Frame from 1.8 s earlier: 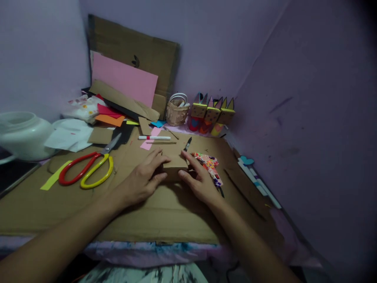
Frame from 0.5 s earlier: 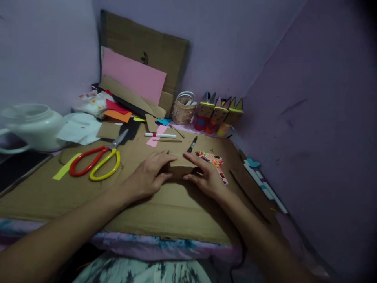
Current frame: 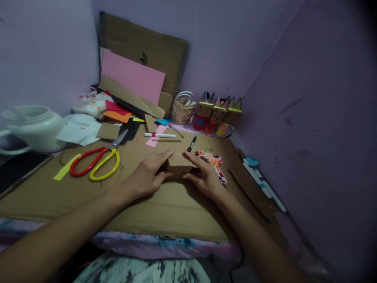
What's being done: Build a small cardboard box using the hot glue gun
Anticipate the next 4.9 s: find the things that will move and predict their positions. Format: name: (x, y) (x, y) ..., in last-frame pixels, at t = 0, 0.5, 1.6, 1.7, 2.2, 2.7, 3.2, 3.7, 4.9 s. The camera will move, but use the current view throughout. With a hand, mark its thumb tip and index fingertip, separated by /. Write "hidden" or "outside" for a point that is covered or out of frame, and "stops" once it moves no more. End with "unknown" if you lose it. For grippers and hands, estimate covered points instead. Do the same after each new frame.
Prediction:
left hand: (167, 170)/(175, 153) (168, 170)/(175, 153) (168, 171)/(176, 153) (168, 172)/(175, 154) (170, 172)/(169, 150) (171, 181)/(177, 160) (174, 176)/(168, 174) (174, 180)/(170, 150) (172, 173)/(170, 148)
right hand: (182, 175)/(182, 152) (183, 175)/(182, 152) (182, 175)/(181, 152) (183, 175)/(182, 153) (189, 165)/(191, 157) (176, 187)/(184, 149) (179, 182)/(179, 152) (181, 180)/(187, 150) (183, 173)/(186, 158)

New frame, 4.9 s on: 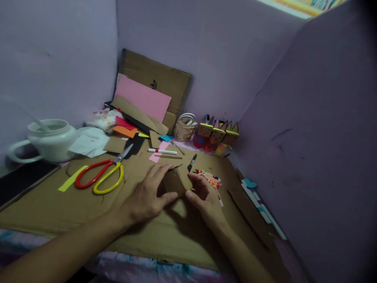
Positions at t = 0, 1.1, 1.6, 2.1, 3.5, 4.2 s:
small cardboard box: (177, 182) (177, 181) (177, 185) (174, 189) (180, 189) (183, 193)
left hand: (174, 191)/(174, 166) (172, 176)/(169, 175) (175, 181)/(172, 176) (175, 182)/(178, 179) (171, 198)/(177, 176) (170, 208)/(179, 169)
right hand: (185, 192)/(188, 176) (188, 192)/(181, 176) (189, 187)/(182, 175) (188, 188)/(187, 172) (181, 204)/(189, 177) (184, 212)/(192, 174)

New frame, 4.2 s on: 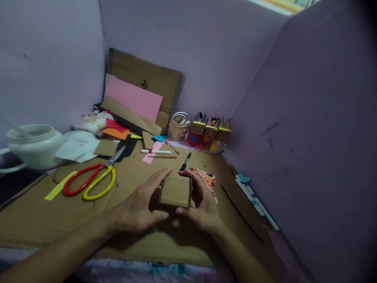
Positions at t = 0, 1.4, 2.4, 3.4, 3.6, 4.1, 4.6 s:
small cardboard box: (176, 193) (175, 184) (175, 187) (174, 185) (172, 184) (168, 186) (164, 181)
left hand: (164, 209)/(171, 169) (165, 193)/(167, 167) (169, 197)/(170, 183) (174, 193)/(173, 166) (172, 186)/(172, 171) (170, 187)/(169, 171) (165, 182)/(162, 167)
right hand: (177, 212)/(184, 173) (186, 201)/(178, 173) (176, 201)/(174, 181) (189, 177)/(170, 183) (184, 177)/(165, 190) (197, 180)/(196, 187) (202, 187)/(209, 195)

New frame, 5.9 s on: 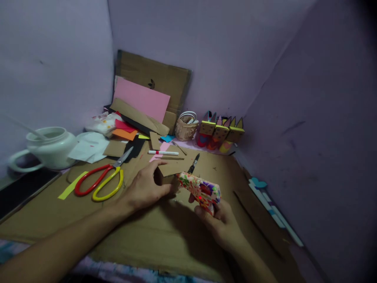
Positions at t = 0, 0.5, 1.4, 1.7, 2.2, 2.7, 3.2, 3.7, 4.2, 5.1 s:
small cardboard box: (170, 175) (169, 175) (169, 175) (169, 175) (176, 190) (177, 196) (176, 193) (179, 193) stops
colorful patterned hot glue gun: (201, 189) (205, 188) (207, 187) (207, 186) (214, 180) (216, 184) stops
left hand: (173, 185)/(168, 164) (171, 183)/(167, 162) (171, 183)/(167, 161) (171, 183)/(167, 161) (176, 198)/(177, 173) (175, 201)/(182, 179) (173, 199)/(183, 187) (174, 200)/(183, 192) (174, 200)/(184, 193) (173, 200)/(184, 196)
right hand: (193, 207)/(191, 205) (197, 204)/(196, 206) (199, 202)/(202, 208) (198, 202)/(203, 206) (211, 185)/(220, 200) (182, 201)/(181, 183) (183, 200)/(180, 193) (183, 202)/(182, 197) stops

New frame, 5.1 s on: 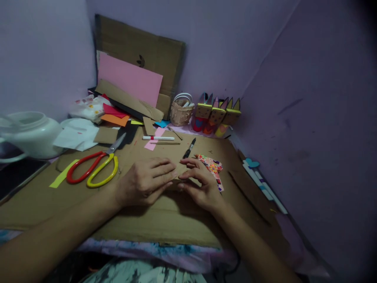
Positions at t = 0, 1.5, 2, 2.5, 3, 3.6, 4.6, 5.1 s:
small cardboard box: (177, 175) (176, 175) (176, 174) (178, 174) (177, 177) (178, 176) (176, 168) (177, 166)
left hand: (169, 182)/(179, 177) (167, 187)/(174, 159) (171, 179)/(176, 177) (169, 179)/(178, 177) (165, 181)/(183, 176) (165, 181)/(180, 178) (170, 175)/(170, 165) (171, 164)/(172, 155)
right hand: (179, 184)/(179, 181) (185, 182)/(186, 178) (183, 184)/(182, 179) (183, 183)/(182, 179) (185, 182)/(180, 179) (186, 184)/(186, 178) (180, 180)/(190, 154) (186, 189)/(188, 155)

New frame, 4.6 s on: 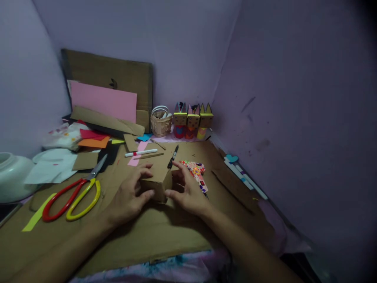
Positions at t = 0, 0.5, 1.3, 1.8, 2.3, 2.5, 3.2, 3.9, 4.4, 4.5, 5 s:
small cardboard box: (158, 181) (157, 179) (163, 188) (160, 193) (163, 190) (173, 181) (160, 186) (161, 188) (160, 189) (160, 186) (164, 190)
left hand: (153, 189)/(152, 179) (150, 178)/(152, 168) (158, 194)/(157, 167) (160, 199)/(159, 167) (161, 203)/(156, 163) (155, 201)/(158, 165) (155, 200)/(158, 168) (163, 213)/(152, 165) (155, 210)/(164, 176) (157, 208)/(161, 175) (164, 206)/(161, 182)
right hand: (165, 191)/(170, 164) (165, 200)/(167, 166) (156, 205)/(165, 169) (160, 203)/(160, 175) (161, 199)/(166, 174) (162, 191)/(178, 166) (167, 194)/(173, 167) (159, 205)/(167, 167) (166, 198)/(164, 165) (166, 194)/(165, 166) (159, 220)/(165, 173)

